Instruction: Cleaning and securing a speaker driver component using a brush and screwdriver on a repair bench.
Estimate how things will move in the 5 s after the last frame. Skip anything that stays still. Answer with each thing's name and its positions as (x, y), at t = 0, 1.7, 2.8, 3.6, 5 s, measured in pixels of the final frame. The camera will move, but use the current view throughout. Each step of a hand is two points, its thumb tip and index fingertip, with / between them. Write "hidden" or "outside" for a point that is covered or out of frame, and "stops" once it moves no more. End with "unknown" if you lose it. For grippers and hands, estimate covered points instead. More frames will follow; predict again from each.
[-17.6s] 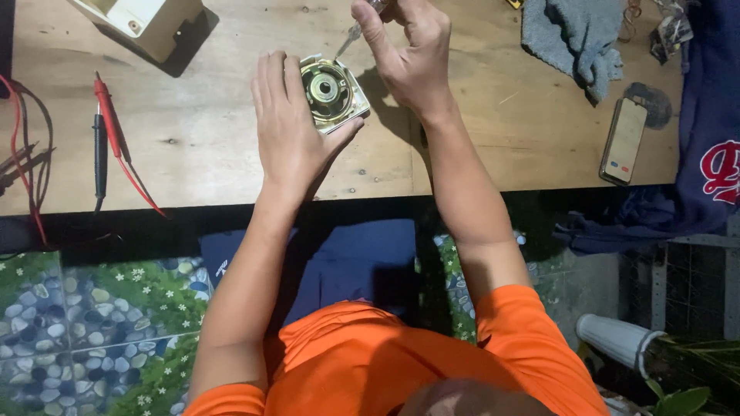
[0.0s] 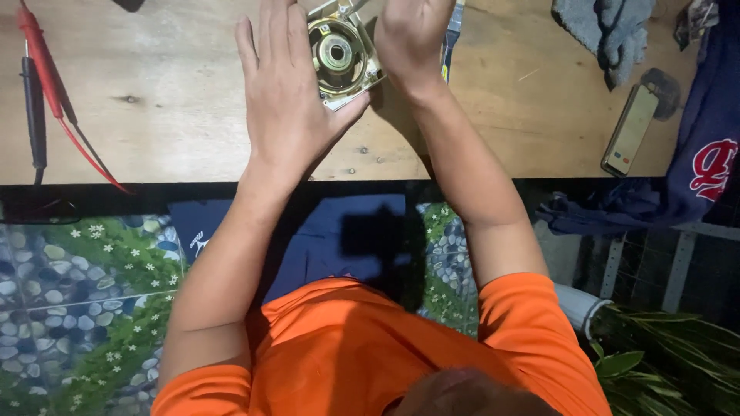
clear-handled screwdriver: (361, 5) outside outside outside outside
right hand: (411, 15)/(401, 31) outside outside outside outside

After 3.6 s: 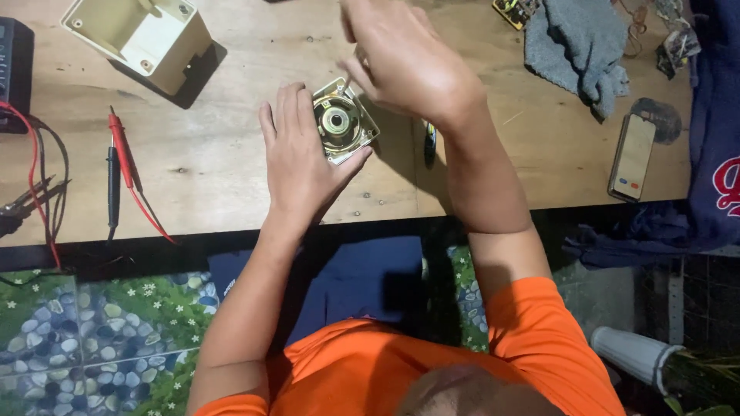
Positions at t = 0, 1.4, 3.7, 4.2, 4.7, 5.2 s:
clear-handled screwdriver: (348, 79) (351, 71) (340, 75) (370, 43) (352, 97) (354, 93)
right hand: (350, 56)/(357, 40) (363, 56)/(350, 52) (345, 61)/(345, 63) (358, 47)/(349, 52) (352, 96)/(346, 91) (358, 94)/(347, 90)

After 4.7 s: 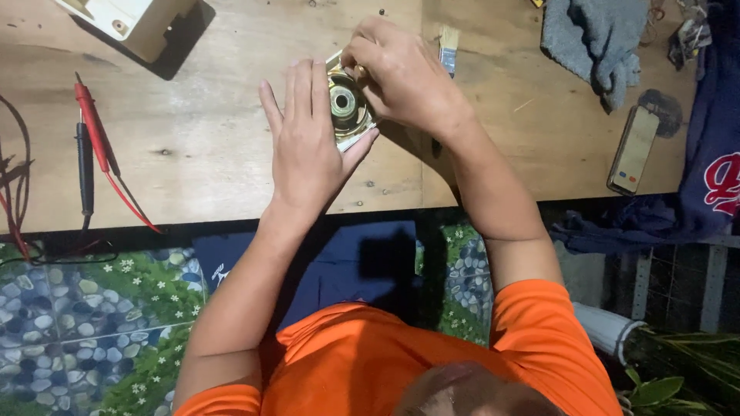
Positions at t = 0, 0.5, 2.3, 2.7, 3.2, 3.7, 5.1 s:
speaker driver in square cream frame: (345, 103) (345, 103) (348, 103) (348, 103) (366, 111) stops
clear-handled screwdriver: (361, 73) (364, 68) hidden (391, 65) (383, 47) (412, 58) (407, 56)
left hand: (376, 128)/(321, 63) (380, 128)/(323, 63) (381, 127)/(325, 62) (386, 133)/(317, 58) (391, 155)/(338, 59) (390, 150)/(332, 76) (390, 147)/(337, 76)
right hand: (360, 71)/(354, 65) (368, 70)/(356, 65) (411, 15)/(427, 20) (369, 89)/(373, 83) (370, 47)/(350, 46) (433, 18)/(416, 31) (395, 51)/(413, 54)

